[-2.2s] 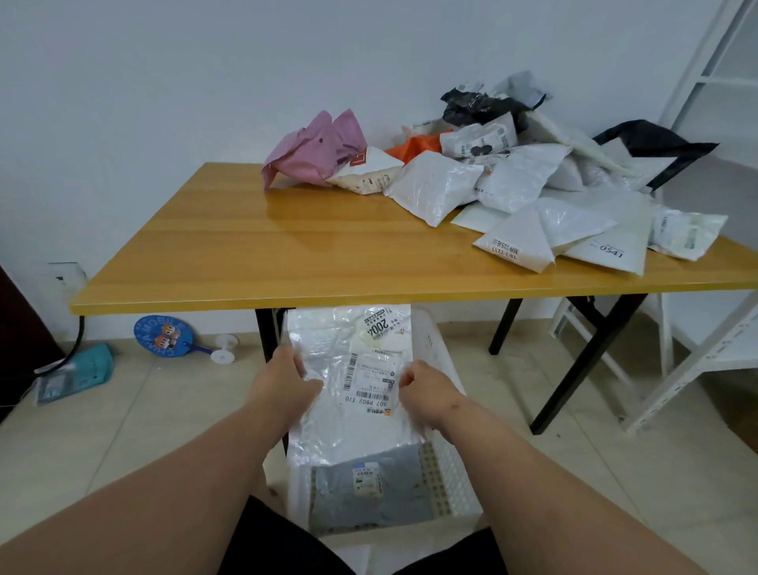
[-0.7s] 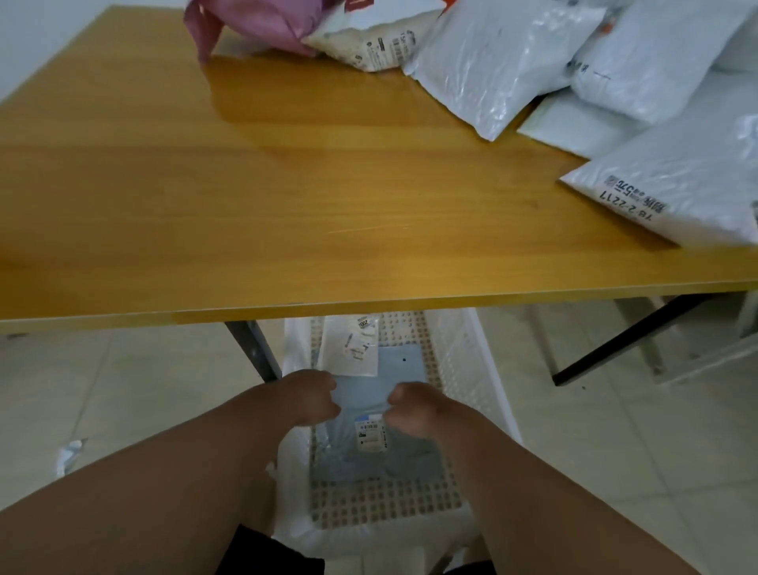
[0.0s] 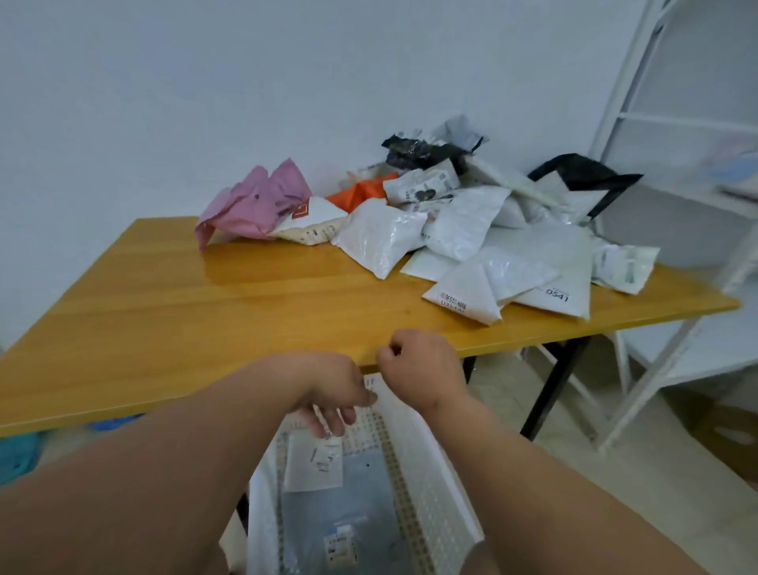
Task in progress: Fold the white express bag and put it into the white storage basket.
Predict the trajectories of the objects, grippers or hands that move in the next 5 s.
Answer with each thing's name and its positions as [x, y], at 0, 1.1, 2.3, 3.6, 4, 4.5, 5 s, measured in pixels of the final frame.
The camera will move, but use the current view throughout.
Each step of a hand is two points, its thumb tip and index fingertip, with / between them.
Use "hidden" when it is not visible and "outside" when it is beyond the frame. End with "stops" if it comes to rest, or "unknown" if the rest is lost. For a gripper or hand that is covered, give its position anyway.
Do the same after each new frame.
white express bag with red-marked label: [486, 285] [351, 294] [323, 312] [307, 329] [316, 334] stops
left hand: [375, 391]/[361, 400] [314, 281]/[303, 291] [290, 319]/[294, 313] [268, 295]/[247, 269] [296, 314]/[298, 284] [305, 321]/[300, 294] [305, 324]/[300, 299]
right hand: [387, 344]/[398, 365] [333, 316]/[332, 297] [349, 299]/[354, 303] [338, 291]/[339, 269] [317, 321]/[324, 291] [313, 325]/[324, 297] [312, 328]/[323, 302]

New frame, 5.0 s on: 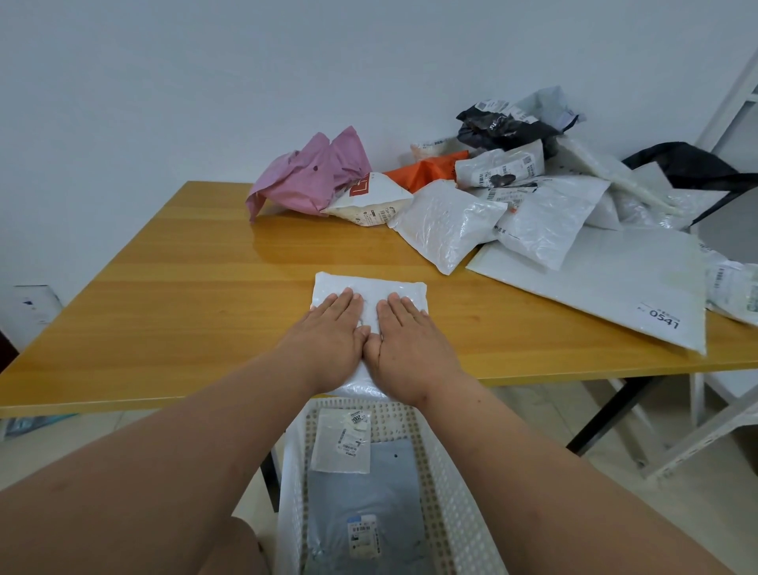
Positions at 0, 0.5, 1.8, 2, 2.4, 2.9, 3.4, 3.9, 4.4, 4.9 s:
white express bag with red-marked label: [367, 332] [367, 332] [361, 272] [351, 311] [356, 329] [355, 333] [353, 333] [345, 334] stops
left hand: [362, 323]/[357, 292] [362, 324]/[357, 294] [290, 252]/[249, 257] [297, 291]/[242, 261] [338, 322]/[338, 283] [344, 337]/[335, 300] [345, 339]/[336, 303] [343, 319]/[332, 298] [343, 318]/[341, 294] [343, 318]/[339, 292]
right hand: [371, 329]/[382, 298] [369, 329]/[380, 300] [417, 253]/[404, 247] [420, 296]/[447, 260] [366, 337]/[385, 304] [364, 346]/[380, 309] [362, 349]/[378, 314] [372, 322]/[372, 301] [356, 319]/[355, 294] [355, 322]/[357, 295]

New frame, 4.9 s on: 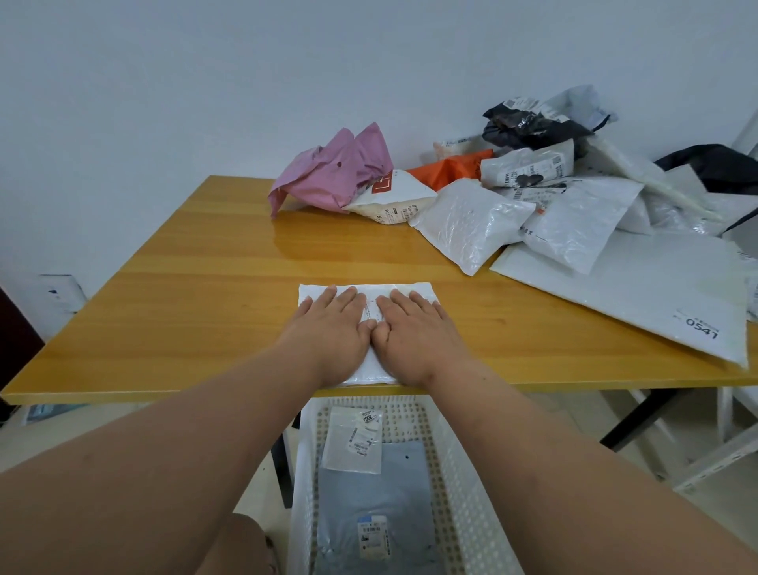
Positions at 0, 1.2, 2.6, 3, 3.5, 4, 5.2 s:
white express bag with red-marked label: [368, 332] [371, 330] [376, 387] [376, 479] [376, 493] [373, 449] [384, 447]
left hand: [366, 316]/[362, 290] [368, 333]/[355, 301] [299, 381]/[287, 358] [311, 470]/[288, 462] [330, 477]/[335, 476] [342, 432]/[325, 427] [519, 332]/[508, 343]
right hand: [379, 320]/[380, 293] [380, 342]/[397, 307] [443, 428]/[438, 421] [452, 517]/[446, 510] [417, 489]/[425, 472] [401, 436]/[405, 433] [543, 335]/[544, 350]

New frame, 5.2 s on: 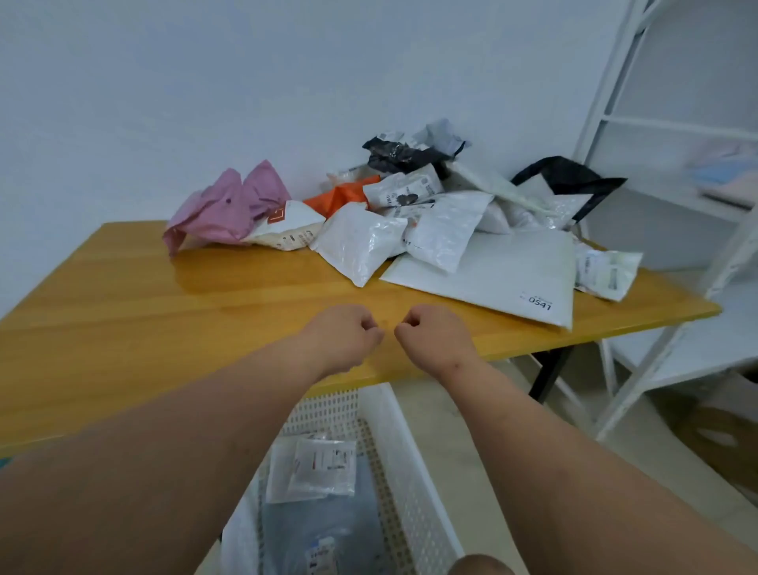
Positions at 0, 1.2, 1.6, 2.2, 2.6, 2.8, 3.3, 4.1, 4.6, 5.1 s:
white express bag with blue-striped label: [358, 242] [345, 241] [352, 255] [299, 275] [303, 306] [299, 316] [297, 319] [291, 334] [296, 337] [295, 338]
white express bag with red logo: [285, 226] [277, 222] [270, 243] [251, 251] stops
left hand: [381, 327]/[377, 338] [310, 278]/[298, 258] [294, 279]/[281, 258] [257, 252]/[244, 254] [249, 312]/[254, 311] [228, 325]/[242, 311] [254, 321]/[256, 323] [267, 331]/[276, 308] [282, 334]/[270, 310] [282, 339]/[271, 309]
right hand: [402, 327]/[404, 339] [361, 259]/[373, 225] [379, 273]/[376, 249] [356, 320]/[335, 305] [347, 303]/[332, 273] [341, 318]/[328, 277] [349, 327]/[333, 308] [312, 325]/[311, 297] [288, 334]/[311, 304] [291, 339]/[310, 309]

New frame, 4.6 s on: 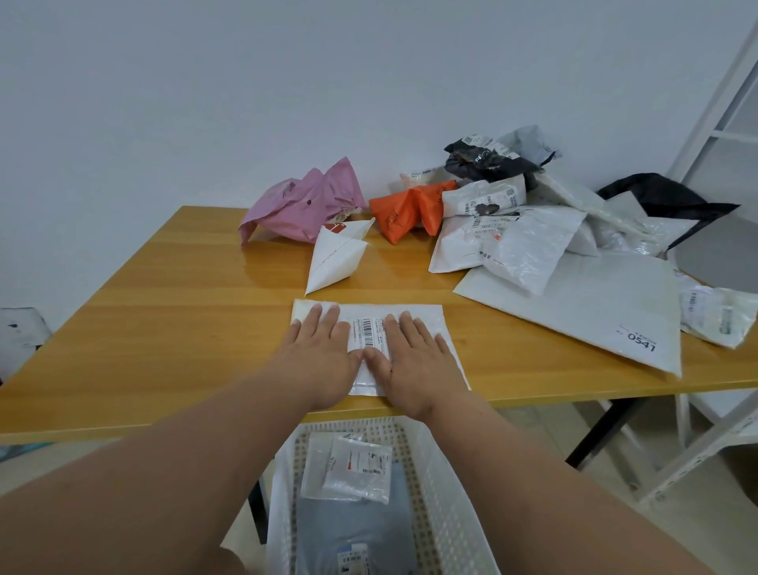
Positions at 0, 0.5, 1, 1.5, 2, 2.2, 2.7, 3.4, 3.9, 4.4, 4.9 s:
white express bag with blue-striped label: [371, 347] [369, 349] [369, 347] [368, 356] [367, 356] [363, 355] [352, 356] [348, 348] [350, 367] stops
left hand: [360, 345]/[345, 316] [359, 350]/[346, 314] [359, 348]/[347, 322] [361, 337]/[350, 309] [361, 337]/[350, 311] [351, 340]/[358, 331] [353, 348]/[353, 322] [358, 368]/[341, 324] [339, 344]/[339, 332] [340, 331]/[340, 312] [342, 328]/[336, 300]
right hand: [369, 347]/[389, 315] [370, 351]/[386, 320] [371, 346]/[386, 328] [372, 339]/[383, 317] [371, 340]/[384, 317] [367, 340]/[384, 325] [373, 355]/[374, 334] [358, 364]/[365, 342] [362, 342]/[363, 334] [357, 329]/[358, 306] [357, 323]/[357, 309]

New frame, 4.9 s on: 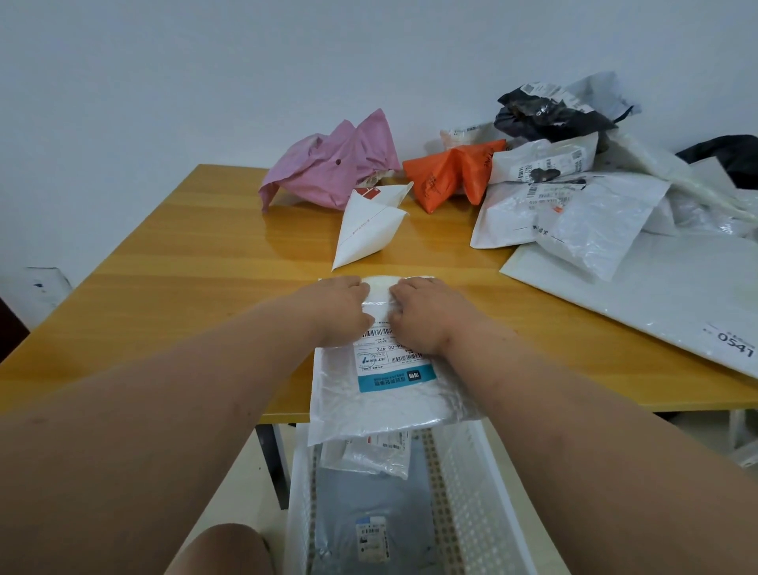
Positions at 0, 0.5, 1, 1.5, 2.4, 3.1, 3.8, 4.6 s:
white express bag with blue-striped label: [386, 356] [386, 352] [387, 352] [389, 335] [393, 332] [391, 334] [386, 342] [388, 344]
left hand: [374, 310]/[368, 277] [393, 371]/[374, 303] [386, 377]/[375, 303] [381, 379]/[377, 322] [381, 391]/[388, 332] [357, 390]/[374, 338] [379, 313]/[369, 281] [378, 317]/[371, 283]
right hand: [392, 306]/[391, 289] [386, 360]/[383, 308] [388, 374]/[386, 316] [399, 377]/[393, 329] [401, 393]/[394, 334] [436, 376]/[404, 347] [388, 310]/[399, 283] [388, 321]/[395, 291]

